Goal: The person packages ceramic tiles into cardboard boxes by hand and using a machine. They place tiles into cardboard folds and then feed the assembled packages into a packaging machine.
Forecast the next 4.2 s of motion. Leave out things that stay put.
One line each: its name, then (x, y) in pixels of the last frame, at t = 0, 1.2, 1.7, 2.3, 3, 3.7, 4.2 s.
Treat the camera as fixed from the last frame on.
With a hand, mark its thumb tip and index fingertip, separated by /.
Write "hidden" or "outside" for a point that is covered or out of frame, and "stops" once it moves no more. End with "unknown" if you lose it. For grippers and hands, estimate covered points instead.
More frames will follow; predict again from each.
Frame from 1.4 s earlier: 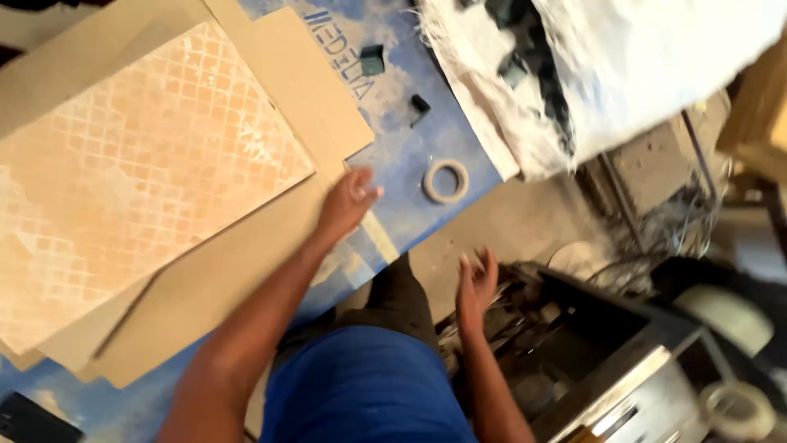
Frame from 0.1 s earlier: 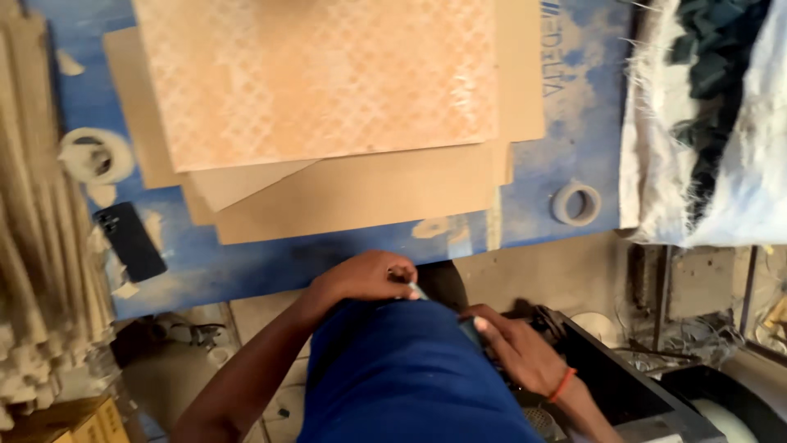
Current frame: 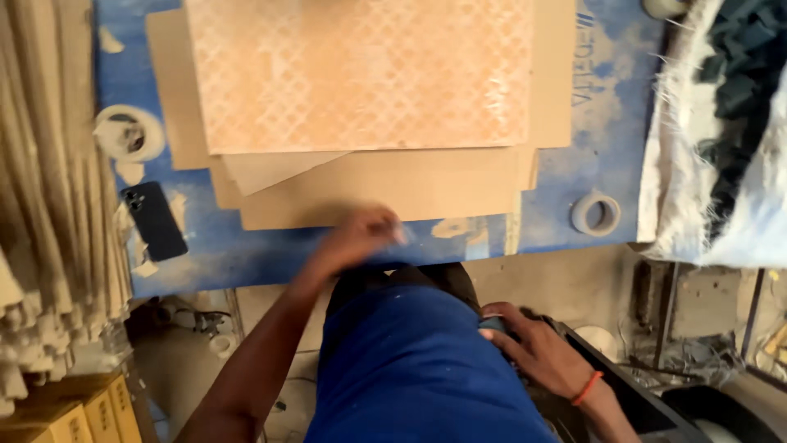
peach patterned tile stack: (363, 64) (363, 64) (363, 64) (363, 64) (363, 64) (383, 76) (391, 68)
yellow folding cardboard box: (363, 84) (363, 84) (363, 84) (371, 86) (377, 84) (388, 83) (396, 71)
dark green corner protector: (400, 234) (217, 169) (219, 168) (227, 168) hidden hidden hidden
dark green corner protector: (492, 326) (527, 141) (524, 134) (523, 142) hidden hidden hidden
left hand: (384, 233)/(386, 224) (214, 168)/(217, 163) (211, 167)/(212, 167) (219, 171)/(205, 188) (282, 153)/(219, 153) (300, 152)/(236, 141) (277, 167)/(250, 131)
right hand: (487, 332)/(484, 318) (526, 150)/(528, 140) (529, 141)/(523, 136) (526, 141)/(534, 144) (513, 164)/(513, 136) (514, 176)/(508, 159) (510, 132)/(537, 98)

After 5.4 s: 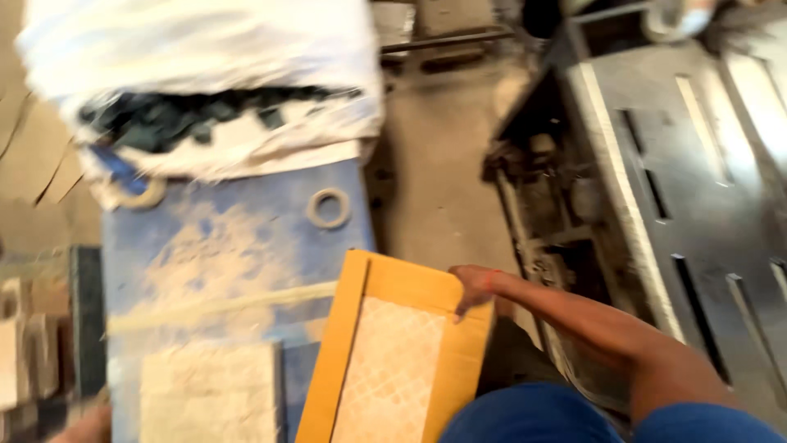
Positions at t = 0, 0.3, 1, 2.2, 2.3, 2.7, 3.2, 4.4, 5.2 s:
peach patterned tile stack: (387, 384) (480, 319) (638, 262) (668, 262) (663, 260) (646, 262) (723, 230) (779, 212) hidden
yellow folding cardboard box: (387, 384) (478, 317) (635, 262) (660, 262) (655, 260) (639, 263) (702, 236) (771, 214) hidden
right hand: (457, 320)/(448, 290) (609, 307)/(610, 265) (753, 294)/outside (704, 299)/(754, 322) (695, 303)/(743, 326) (667, 313)/(711, 336) (736, 280)/(786, 302) (726, 277)/(763, 291) (263, 159)/(262, 143)

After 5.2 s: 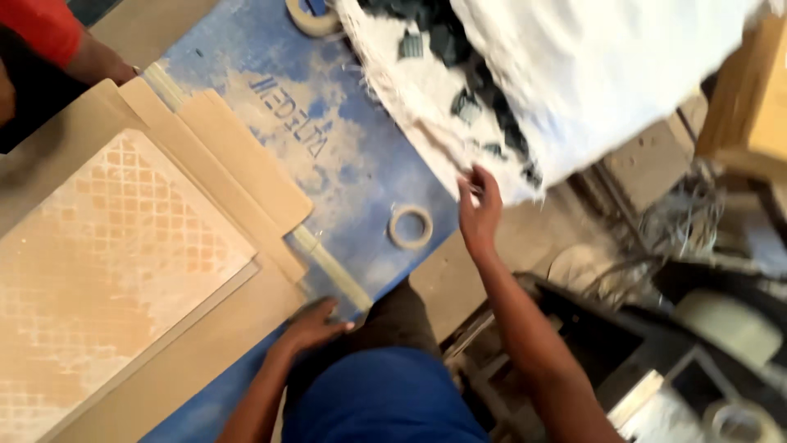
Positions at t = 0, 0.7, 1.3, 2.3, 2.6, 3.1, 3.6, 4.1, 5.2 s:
peach patterned tile stack: (92, 289) (92, 289) (92, 289) (92, 289) (92, 289) (92, 289) (92, 289) (92, 289) (114, 302)
yellow folding cardboard box: (117, 289) (117, 289) (117, 289) (117, 289) (127, 285) (131, 288) (104, 299) (122, 310) (125, 297)
dark green corner protector: hidden hidden outside (84, 419) (88, 419) hidden hidden hidden hidden
dark green corner protector: hidden (340, 157) outside (286, 246) (282, 244) hidden hidden hidden hidden
left hand: (353, 327)/(338, 300) (318, 283)/(319, 265) (69, 442)/outside (76, 420)/(78, 415) (78, 425)/(78, 419) (75, 417)/(75, 409) (86, 375)/(50, 428) (97, 379)/(64, 417) outside
right hand: (458, 184)/(473, 170) (355, 158)/(360, 168) (275, 437)/(277, 441) (287, 246)/(292, 242) (283, 249)/(290, 238) (281, 245)/(292, 229) (266, 270)/(249, 264) (272, 292)/(244, 292) (242, 275)/(269, 221)

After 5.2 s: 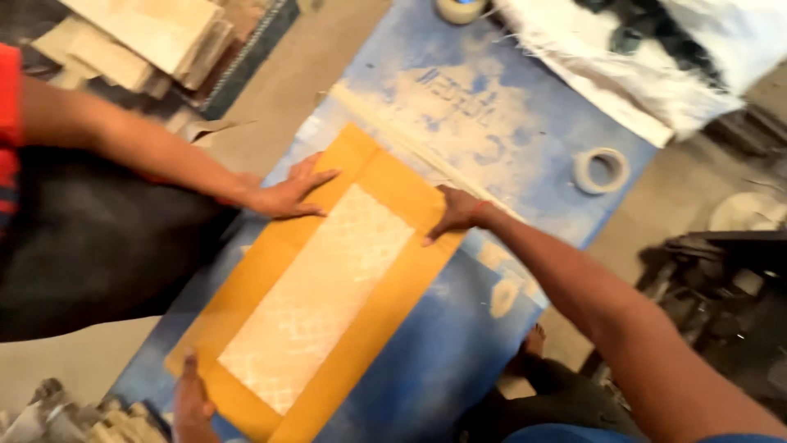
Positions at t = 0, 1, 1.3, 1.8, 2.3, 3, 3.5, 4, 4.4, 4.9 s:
peach patterned tile stack: (317, 295) (686, 427) outside outside outside outside outside outside outside outside
yellow folding cardboard box: (317, 295) (659, 410) outside outside outside outside outside outside outside outside
left hand: (193, 355)/(210, 358) (482, 304)/(473, 295) (655, 302)/(631, 294) (721, 328)/(691, 311) (773, 327)/(701, 296) (743, 337)/(696, 302) (780, 352)/(758, 337) (786, 369)/(736, 325) outside/(748, 358) (534, 300)/(526, 306)
right hand: (431, 244)/(435, 197) outside outside outside outside outside outside outside outside unknown

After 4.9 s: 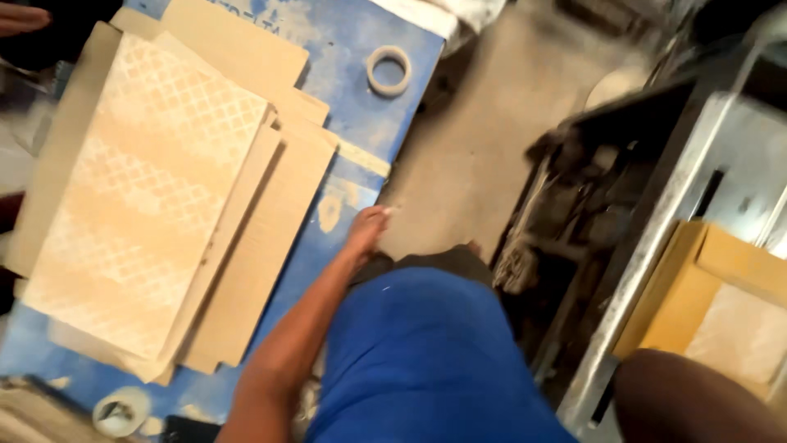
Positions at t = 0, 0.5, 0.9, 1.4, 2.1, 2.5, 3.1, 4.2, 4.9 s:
dark green corner protector: hidden hidden outside outside (282, 114) (280, 89) (292, 125) (192, 346) (210, 343)
dark green corner protector: hidden hidden hidden outside outside (286, 58) (283, 99) (304, 86) (315, 92)
left hand: (394, 217)/(393, 225) (340, 207)/(341, 208) (368, 171)/(363, 174) (352, 114)/(329, 111) (270, 111)/(265, 93) (259, 99)/(281, 99) (269, 117)/(289, 114) (190, 350)/(190, 343) (202, 347)/(210, 348)

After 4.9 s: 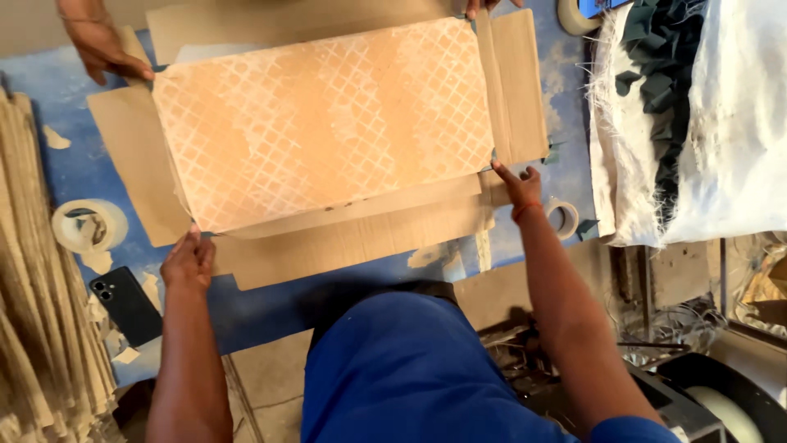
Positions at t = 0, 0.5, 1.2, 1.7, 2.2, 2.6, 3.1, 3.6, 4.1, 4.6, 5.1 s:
peach patterned tile stack: (325, 126) (325, 126) (325, 126) (337, 122) (335, 128) (326, 130) (384, 250) (472, 380) outside outside outside
yellow folding cardboard box: (325, 135) (334, 136) (316, 139) (333, 122) (333, 132) (323, 132) (377, 246) (469, 370) outside outside outside
left hand: (195, 230)/(195, 233) (203, 226)/(193, 223) (245, 196)/(183, 219) (268, 252)/(219, 213) (228, 192)/(208, 168) (157, 82)/(166, 90) unknown
right hand: (495, 163)/(522, 164) (495, 162)/(503, 156) (489, 187)/(478, 176) (465, 182)/(471, 156) (454, 151)/(470, 128) (452, 161)/(467, 144) (467, 295)/(485, 275) outside outside outside outside

